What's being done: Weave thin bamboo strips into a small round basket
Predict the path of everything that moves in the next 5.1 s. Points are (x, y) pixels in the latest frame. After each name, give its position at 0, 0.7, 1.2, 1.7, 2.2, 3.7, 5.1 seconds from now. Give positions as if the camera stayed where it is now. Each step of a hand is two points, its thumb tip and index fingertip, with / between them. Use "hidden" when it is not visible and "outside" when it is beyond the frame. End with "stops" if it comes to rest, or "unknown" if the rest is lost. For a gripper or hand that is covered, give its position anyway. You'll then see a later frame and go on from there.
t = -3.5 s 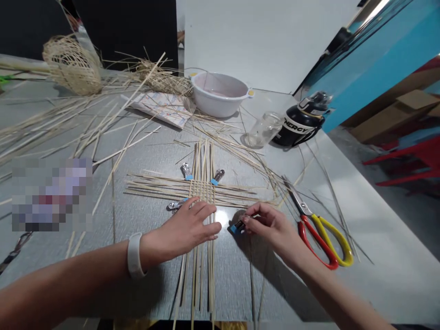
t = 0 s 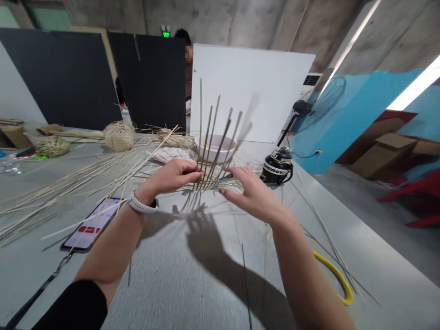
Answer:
woven bamboo strip basket base: hidden (200, 174) (200, 175) (201, 176) (202, 176) (204, 176) (209, 175)
right hand: (223, 190)/(219, 175) (205, 169)/(209, 176) (203, 166)/(204, 170) (204, 166)/(203, 171) (201, 172)/(201, 173) (204, 170)/(203, 170) (208, 168)/(208, 168)

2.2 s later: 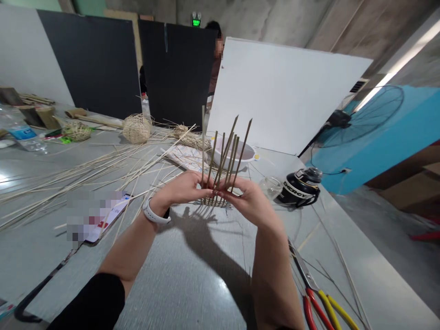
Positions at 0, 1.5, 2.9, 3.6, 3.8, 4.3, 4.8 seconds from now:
woven bamboo strip basket base: (215, 191) (218, 191) (223, 191) (226, 189) (226, 187) (225, 187) (218, 187)
left hand: (216, 193)/(212, 196) (218, 193)/(219, 197) (229, 195)/(229, 197) unknown
right hand: (217, 192)/(217, 193) (221, 192)/(219, 192) (225, 189)/(225, 190) (232, 182)/(228, 177) (235, 180)/(231, 176) (232, 180)/(229, 171) (225, 187)/(226, 192)

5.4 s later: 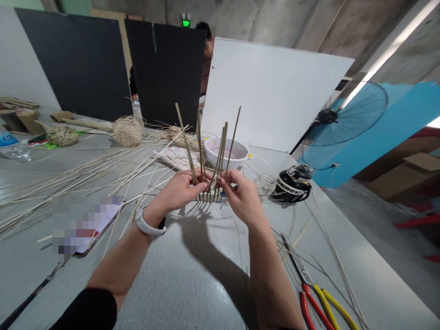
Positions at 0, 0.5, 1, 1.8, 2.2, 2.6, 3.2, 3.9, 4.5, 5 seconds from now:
left hand: (210, 183)/(214, 182) (211, 188)/(211, 179) (212, 188)/(216, 176) (210, 171)/(209, 174) (217, 180)/(215, 178) (217, 184)/(215, 184) (212, 181)/(210, 179) (215, 187)/(212, 187) (216, 191)/(222, 180) (219, 181)/(217, 185)
right hand: (220, 178)/(224, 186) (218, 186)/(217, 189) (218, 180)/(218, 187) (222, 180)/(220, 183) (223, 175)/(225, 183) (225, 174)/(227, 183) (216, 184)/(221, 189) (214, 184)/(223, 186) (214, 184)/(224, 189) (213, 188)/(223, 191)

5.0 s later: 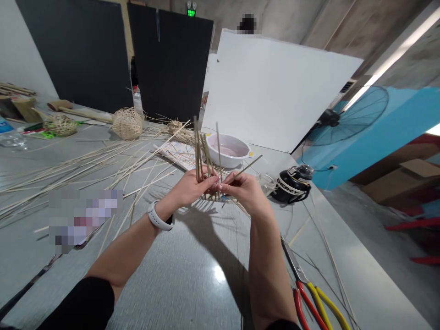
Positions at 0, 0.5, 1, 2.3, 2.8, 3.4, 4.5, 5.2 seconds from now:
left hand: (221, 178)/(218, 182) (219, 183)/(220, 180) (217, 184)/(219, 183) (214, 180)/(214, 179) (214, 178)/(213, 175) (218, 180)/(217, 175) (216, 182)/(215, 178) (217, 178)/(218, 177)
right hand: (215, 185)/(224, 189) (218, 181)/(226, 187) (219, 182)/(224, 186) (217, 180)/(219, 171) (219, 177)/(223, 162) (225, 180)/(216, 179) (220, 182)/(225, 181) (222, 173)/(225, 182)

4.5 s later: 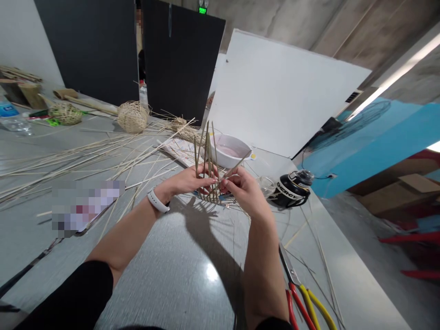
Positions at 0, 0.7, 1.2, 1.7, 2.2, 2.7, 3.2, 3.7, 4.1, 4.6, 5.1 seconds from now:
woven bamboo strip basket base: (214, 187) (215, 183) (215, 181) (214, 187) (215, 186) (226, 194) (223, 199) (223, 201) stops
left hand: (219, 180)/(217, 176) (220, 176)/(220, 175) (215, 169)/(214, 169) (217, 178)/(217, 181) (221, 178)/(217, 184) (218, 196)/(220, 185) (222, 194)/(217, 198) (224, 192)/(218, 197) (225, 184)/(218, 190) (222, 182)/(218, 179) (223, 184)/(218, 186)
right hand: (222, 180)/(227, 179) (224, 171)/(227, 180) (234, 169)/(235, 178) (225, 179)/(235, 150) (212, 188)/(217, 193) (230, 184)/(241, 196) (231, 185)/(233, 193) (229, 188)/(231, 198) (225, 191)/(223, 200) (228, 186)/(231, 196) (227, 187)/(228, 195)

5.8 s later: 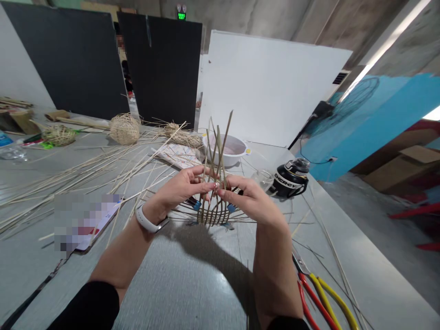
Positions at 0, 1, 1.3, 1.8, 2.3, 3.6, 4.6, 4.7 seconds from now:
woven bamboo strip basket base: (214, 204) (217, 196) (219, 194) (219, 196) (221, 195) (213, 196) (216, 193) (216, 194)
left hand: (219, 187)/(218, 180) (220, 194)/(217, 192) (217, 187)/(216, 186) (217, 185)/(217, 177) (220, 188)/(217, 192) (215, 194)/(212, 193) (220, 184)/(215, 186) (218, 181)/(213, 186)
right hand: (216, 191)/(215, 202) (219, 182)/(229, 194) (227, 180)/(232, 191) (226, 175)/(232, 187) (228, 176)/(234, 187) (216, 184)/(222, 168) (214, 193)/(220, 195) (214, 191)/(221, 194)

